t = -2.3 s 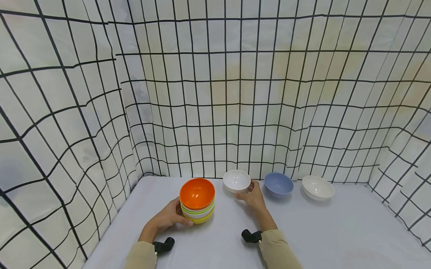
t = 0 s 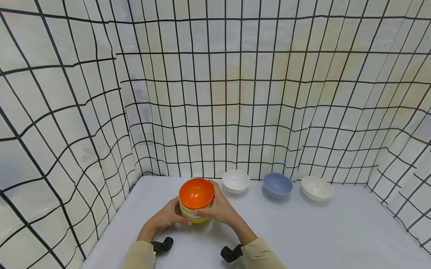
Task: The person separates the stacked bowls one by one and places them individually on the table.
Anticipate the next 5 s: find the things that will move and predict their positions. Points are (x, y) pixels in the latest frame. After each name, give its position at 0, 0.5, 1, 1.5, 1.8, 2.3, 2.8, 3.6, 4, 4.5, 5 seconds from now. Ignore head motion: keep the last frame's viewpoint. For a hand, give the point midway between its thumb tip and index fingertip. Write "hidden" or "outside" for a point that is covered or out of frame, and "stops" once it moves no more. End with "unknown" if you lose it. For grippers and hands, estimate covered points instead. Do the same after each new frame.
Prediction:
orange bowl: (196, 194) (196, 194) (197, 193) (197, 193) (197, 194) (197, 193) (199, 191) (206, 183) (211, 180) (218, 176) (235, 177)
right hand: (191, 193) (190, 193) (189, 193) (189, 193) (189, 193) (189, 192) (191, 190) (199, 182) (204, 179) (212, 175) (229, 176)

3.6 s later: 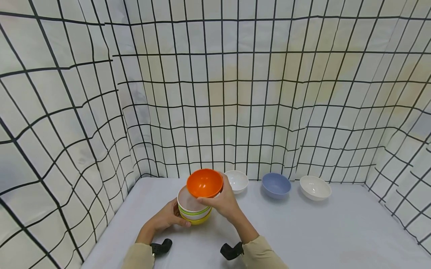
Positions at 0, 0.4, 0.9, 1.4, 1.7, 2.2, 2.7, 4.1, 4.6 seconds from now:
orange bowl: (205, 184) (210, 181) (217, 177) (234, 177) (252, 183) (279, 194) (298, 204) (328, 213) (331, 214)
right hand: (198, 183) (203, 180) (210, 175) (227, 177) (245, 183) (272, 193) (290, 203) (321, 212) (322, 213)

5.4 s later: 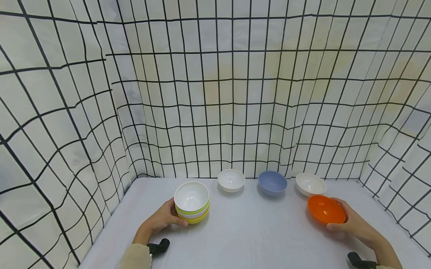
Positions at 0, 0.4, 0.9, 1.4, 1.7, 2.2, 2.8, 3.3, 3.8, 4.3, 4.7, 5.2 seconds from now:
right hand: (319, 209) (319, 209) (319, 203) (309, 192) (295, 193) (268, 200) (229, 200) (200, 195) (186, 195) (184, 195) (183, 196) (185, 192)

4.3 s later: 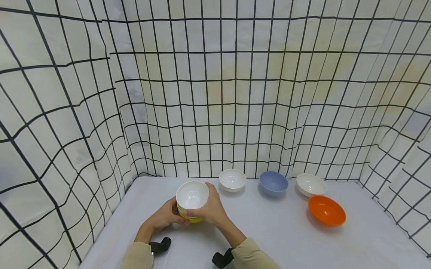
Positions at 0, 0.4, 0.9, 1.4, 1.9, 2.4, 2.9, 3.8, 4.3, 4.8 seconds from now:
white bowl: (193, 195) (193, 195) (194, 192) (201, 187) (215, 186) (234, 193) (254, 200) (273, 206) (277, 208) (280, 208)
right hand: (186, 194) (185, 195) (187, 191) (194, 187) (209, 186) (226, 194) (246, 200) (265, 204) (269, 205) (273, 207)

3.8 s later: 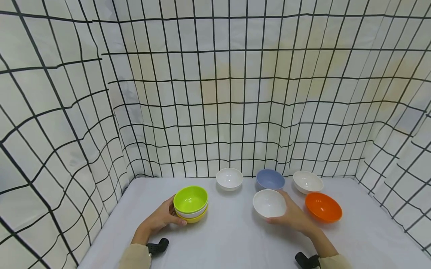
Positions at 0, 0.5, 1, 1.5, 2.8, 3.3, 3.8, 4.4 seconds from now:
white bowl: (269, 204) (273, 206) (276, 206) stops
right hand: (262, 202) (266, 204) (270, 205) (271, 206) (273, 205) (269, 197) (247, 199) (211, 201)

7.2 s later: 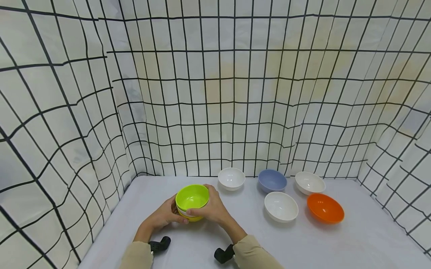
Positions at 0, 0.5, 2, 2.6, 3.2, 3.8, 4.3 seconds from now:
lime green bowl: (193, 198) (194, 194) (227, 193) (230, 202) stops
right hand: (187, 196) (187, 193) (220, 192) (224, 200) stops

